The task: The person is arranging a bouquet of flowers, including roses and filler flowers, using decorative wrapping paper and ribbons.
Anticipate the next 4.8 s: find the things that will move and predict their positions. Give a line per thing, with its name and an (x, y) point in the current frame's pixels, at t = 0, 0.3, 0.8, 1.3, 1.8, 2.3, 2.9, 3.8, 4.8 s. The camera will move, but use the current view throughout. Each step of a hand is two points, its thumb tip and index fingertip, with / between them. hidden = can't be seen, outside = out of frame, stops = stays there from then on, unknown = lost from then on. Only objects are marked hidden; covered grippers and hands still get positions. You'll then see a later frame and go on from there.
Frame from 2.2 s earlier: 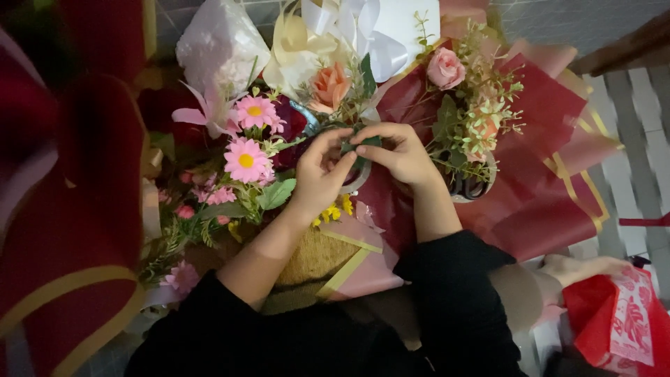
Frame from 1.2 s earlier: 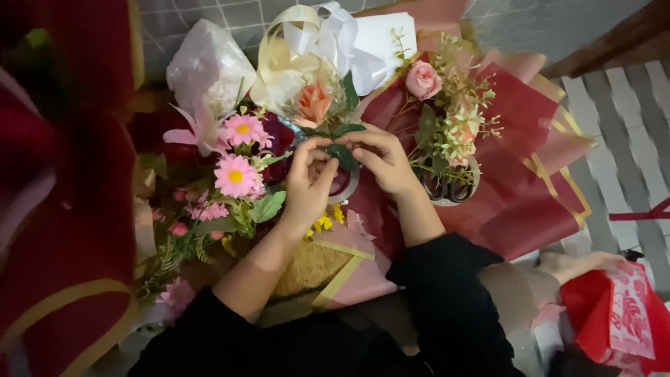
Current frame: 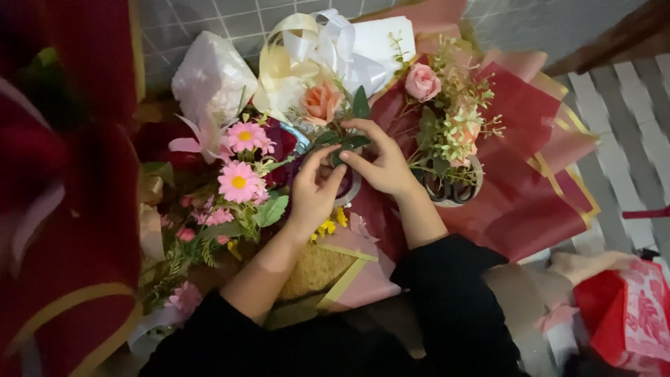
left hand: (346, 168)/(341, 148) (342, 165)/(336, 146) (337, 169)/(334, 143) (339, 167)/(332, 149) (339, 166)/(326, 154) stops
right hand: (343, 153)/(344, 123) (344, 156)/(335, 142) (342, 165)/(332, 149) (341, 161)/(336, 143) (344, 162)/(337, 150) stops

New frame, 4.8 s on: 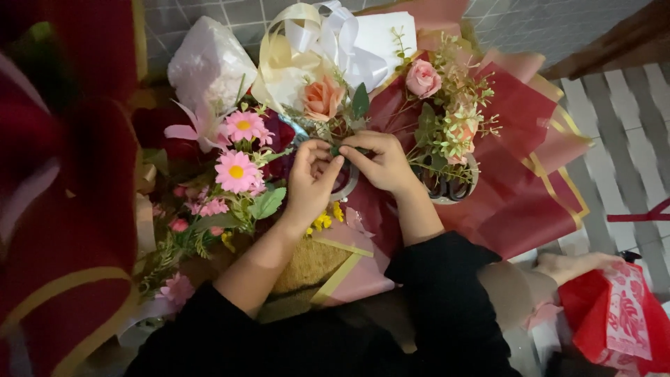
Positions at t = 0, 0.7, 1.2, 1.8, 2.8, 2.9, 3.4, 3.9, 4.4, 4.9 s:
peach rose stem with green leaves and filler sprigs: (331, 119) (331, 122) (334, 126) (353, 132) (367, 112) (361, 102) (369, 97) (369, 97) (363, 101) (354, 103)
left hand: (341, 156)/(330, 148) (330, 151)/(333, 145) (340, 163)/(335, 147) (356, 170)/(343, 146) (342, 156)/(346, 156) (340, 156)/(344, 157) (350, 161)/(353, 163) (352, 163)/(355, 165) (349, 160)/(349, 157) (344, 160)/(347, 161)
right hand: (345, 146)/(339, 149) (367, 132)/(351, 131) (351, 148)/(347, 140) (362, 137)/(358, 135) (352, 148)/(356, 139) (351, 146)/(358, 132) (363, 130)/(398, 113) (365, 129)/(403, 102) (356, 135)/(388, 100) (353, 138)/(387, 115)

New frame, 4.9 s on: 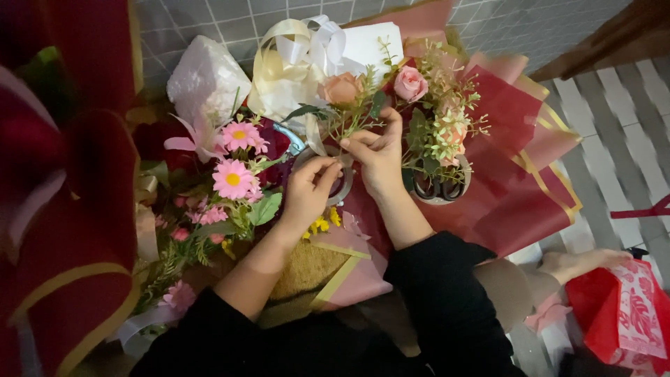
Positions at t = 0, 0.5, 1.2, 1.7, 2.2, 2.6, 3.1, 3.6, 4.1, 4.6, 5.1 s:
peach rose stem with green leaves and filler sprigs: (342, 110) (337, 114) (330, 124) (332, 123) (312, 120) (320, 123) (318, 123) (322, 122) (331, 140) (320, 129) (330, 136)
left hand: (335, 165)/(339, 166) (336, 166)/(338, 166) (326, 158)/(333, 160) (329, 157)/(330, 157) (312, 147)/(317, 146) (311, 148)/(315, 147) (308, 149)/(312, 153) (319, 151)/(324, 155) (347, 168)/(349, 173) (332, 158)/(333, 162) (328, 151)/(324, 150)
right hand: (343, 143)/(375, 120) (338, 145)/(348, 147) (330, 155)/(330, 154) (365, 126)/(368, 125) (333, 169)/(334, 157) (344, 158)/(337, 155) (343, 150)/(339, 138) (352, 132)/(356, 129) (363, 125)/(359, 127) (367, 122)/(361, 114) (354, 186)/(350, 176)

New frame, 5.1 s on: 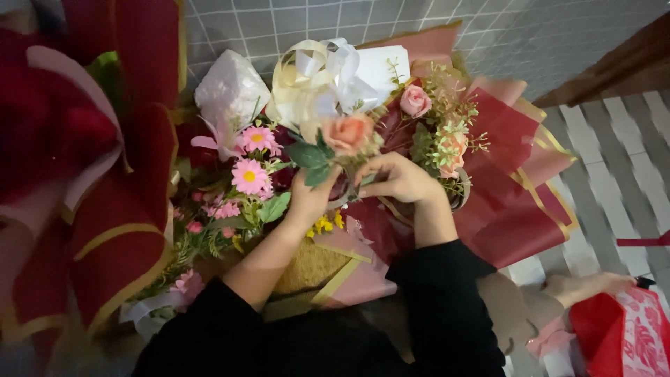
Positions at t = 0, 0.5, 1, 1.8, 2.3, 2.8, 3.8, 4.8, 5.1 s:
peach rose stem with green leaves and filler sprigs: (341, 149) (337, 140) (341, 153) (323, 147) (333, 146) (329, 145) (331, 146) (328, 151) (326, 149)
left hand: (339, 162)/(335, 162) (331, 165)/(325, 164) (326, 172)/(325, 172) (325, 167)/(328, 168) (334, 184)/(327, 196) (338, 180)/(336, 165) (337, 174)/(336, 164) (342, 175)/(341, 176) (336, 173)/(342, 173)
right hand: (360, 195)/(357, 185) (399, 147)/(400, 134) (366, 166)/(384, 136) (352, 174)/(354, 171) (360, 162)/(361, 162) (346, 176)/(343, 175) (342, 174)/(342, 161) stops

